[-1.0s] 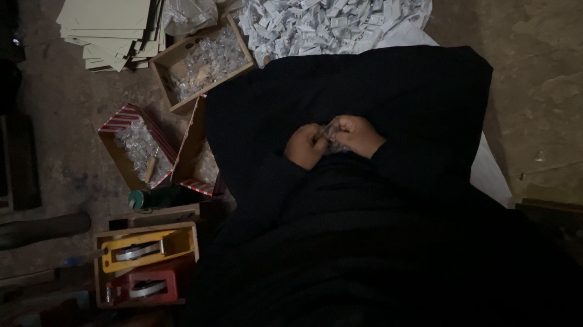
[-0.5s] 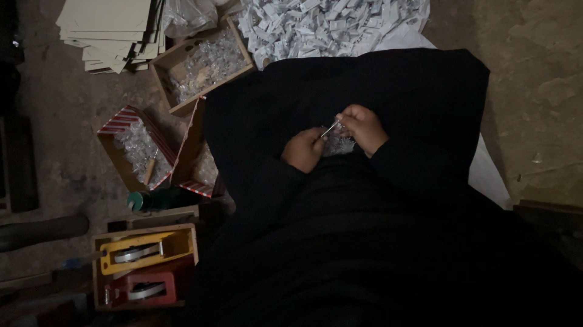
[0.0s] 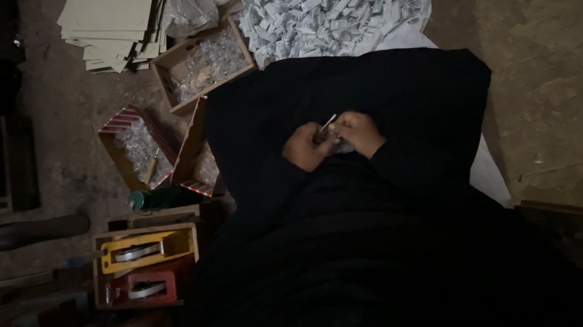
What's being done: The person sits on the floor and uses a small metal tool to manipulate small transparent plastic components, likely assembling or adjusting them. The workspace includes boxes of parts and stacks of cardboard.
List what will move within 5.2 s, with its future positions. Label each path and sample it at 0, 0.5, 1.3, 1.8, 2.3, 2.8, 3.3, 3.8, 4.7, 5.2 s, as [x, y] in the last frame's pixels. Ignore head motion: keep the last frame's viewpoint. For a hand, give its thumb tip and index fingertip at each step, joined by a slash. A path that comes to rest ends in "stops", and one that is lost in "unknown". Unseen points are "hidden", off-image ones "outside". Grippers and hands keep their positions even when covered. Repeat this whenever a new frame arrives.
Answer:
thin metal tool: [326, 124] [321, 121] [327, 129] [325, 131] [328, 122] [305, 117] [319, 118] [318, 118] [320, 122] [309, 119]
left hand: [332, 140]/[321, 140] [319, 133]/[322, 134] [319, 141]/[321, 136] [319, 143]/[320, 139] [320, 134]/[319, 129] [305, 125]/[305, 127] [318, 133]/[320, 134] [317, 131]/[321, 132] [313, 137]/[312, 133] [305, 125]/[308, 123]
right hand: [333, 126]/[334, 131] [327, 133]/[326, 133] [338, 114]/[336, 122] [332, 122]/[332, 126] [327, 124]/[324, 120] [325, 151]/[329, 155] [328, 139]/[328, 138] [328, 130]/[327, 134] [332, 126]/[331, 127] [333, 127]/[330, 122]

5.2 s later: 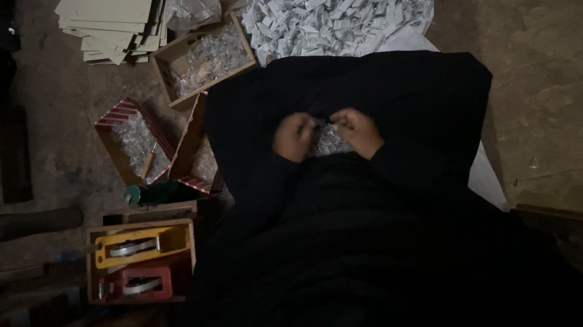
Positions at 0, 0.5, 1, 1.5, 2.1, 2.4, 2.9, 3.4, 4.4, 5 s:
thin metal tool: [312, 118] [301, 115] [289, 112] [316, 109] [325, 112] [327, 113] [329, 119] [331, 125] [325, 124] [326, 121]
small clear plastic component: hidden hidden hidden [322, 127] [326, 129] [331, 125] [338, 118] [339, 118] [326, 123] [323, 133]
left hand: [308, 123]/[310, 121] [205, 147]/[196, 147] [281, 125]/[279, 120] [317, 121]/[322, 122] [323, 132]/[324, 128] [326, 131]/[328, 124] [321, 131]/[325, 127] [323, 135]/[328, 129] [318, 129]/[315, 125] [318, 130]/[315, 130]
right hand: [335, 126]/[333, 121] [347, 116]/[344, 105] [351, 109]/[348, 100] [336, 121]/[335, 109] [331, 134]/[329, 133] [331, 135]/[331, 136] [342, 112]/[339, 113] [343, 112]/[340, 113] [327, 125]/[329, 129] [327, 141]/[331, 144]

